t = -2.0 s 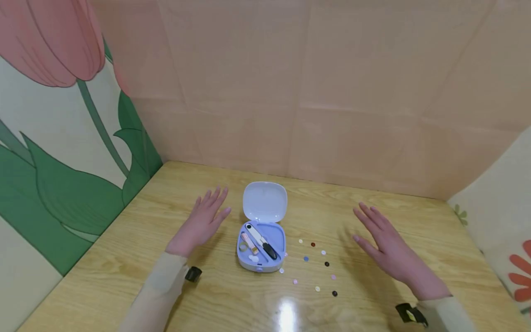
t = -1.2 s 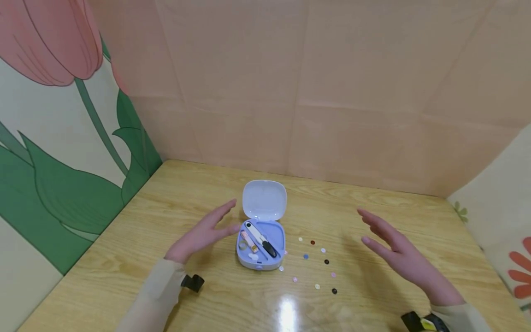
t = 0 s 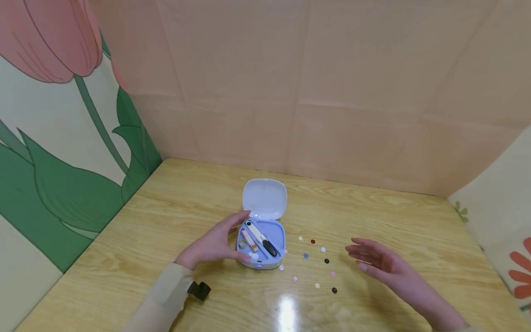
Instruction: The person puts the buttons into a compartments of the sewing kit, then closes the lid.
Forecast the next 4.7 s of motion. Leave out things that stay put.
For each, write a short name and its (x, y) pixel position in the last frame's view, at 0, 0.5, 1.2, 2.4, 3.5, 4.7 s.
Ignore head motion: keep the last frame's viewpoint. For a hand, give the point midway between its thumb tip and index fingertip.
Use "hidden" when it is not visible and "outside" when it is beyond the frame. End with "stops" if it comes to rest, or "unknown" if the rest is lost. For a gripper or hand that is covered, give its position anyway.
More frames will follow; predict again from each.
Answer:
black button: (334, 290) (334, 290) (334, 290) (334, 290) (334, 290) (328, 261)
right hand: (367, 253) (361, 268) (349, 280) (343, 285) (341, 289) (339, 259)

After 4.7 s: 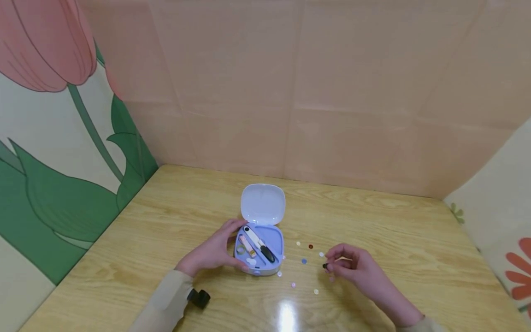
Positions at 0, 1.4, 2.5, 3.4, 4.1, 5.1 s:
black button: (326, 266) (288, 233) (270, 234) stops
right hand: (337, 263) (300, 230) (283, 229) (281, 231) (283, 232) (304, 232)

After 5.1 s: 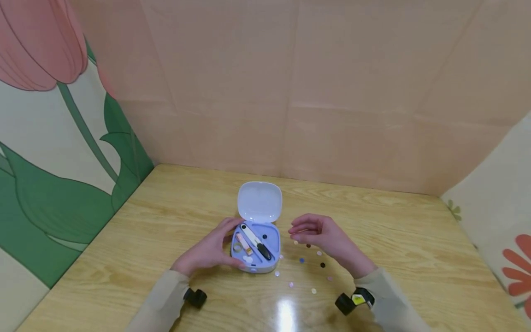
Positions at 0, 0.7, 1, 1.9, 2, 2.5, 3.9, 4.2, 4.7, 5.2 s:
right hand: (302, 232) (323, 235) (329, 241) (343, 261) (344, 263) (342, 268) (338, 274) stops

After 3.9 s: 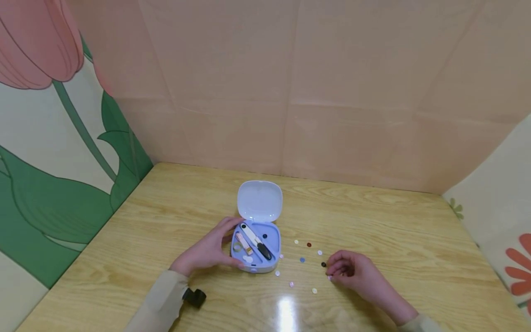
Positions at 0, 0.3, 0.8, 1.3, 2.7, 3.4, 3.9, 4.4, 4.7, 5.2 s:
pink button: (330, 278) (330, 277) (331, 279) (334, 278) (315, 254) (294, 243) (282, 240) (273, 239) (271, 238) (271, 242)
right hand: (339, 274) (339, 275) (340, 278) (342, 276) (325, 251) (305, 239) (293, 237) (284, 235) stops

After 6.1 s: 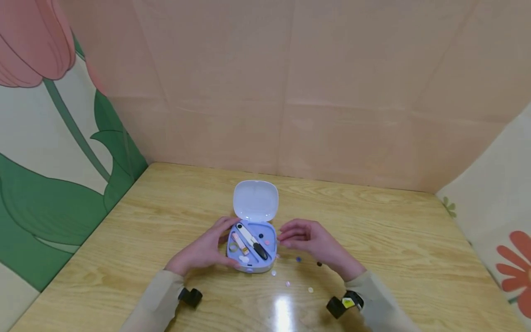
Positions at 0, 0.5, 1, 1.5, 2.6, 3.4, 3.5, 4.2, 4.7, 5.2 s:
right hand: (292, 238) (303, 237) (316, 244) (323, 259) (322, 281) (320, 286) (320, 286) (318, 287) (318, 288) (322, 285)

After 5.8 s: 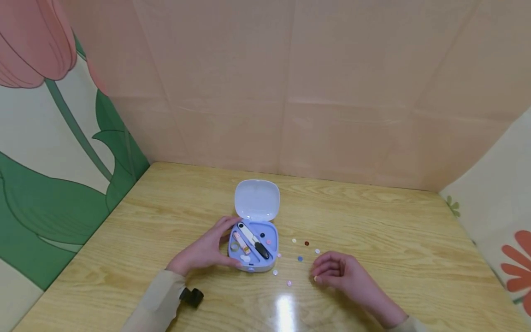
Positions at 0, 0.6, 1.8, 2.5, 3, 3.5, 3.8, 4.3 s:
pale yellow button: (316, 278) (312, 264) (277, 238) (268, 236) (267, 236) stops
right hand: (325, 274) (323, 259) (289, 233) (280, 230) stops

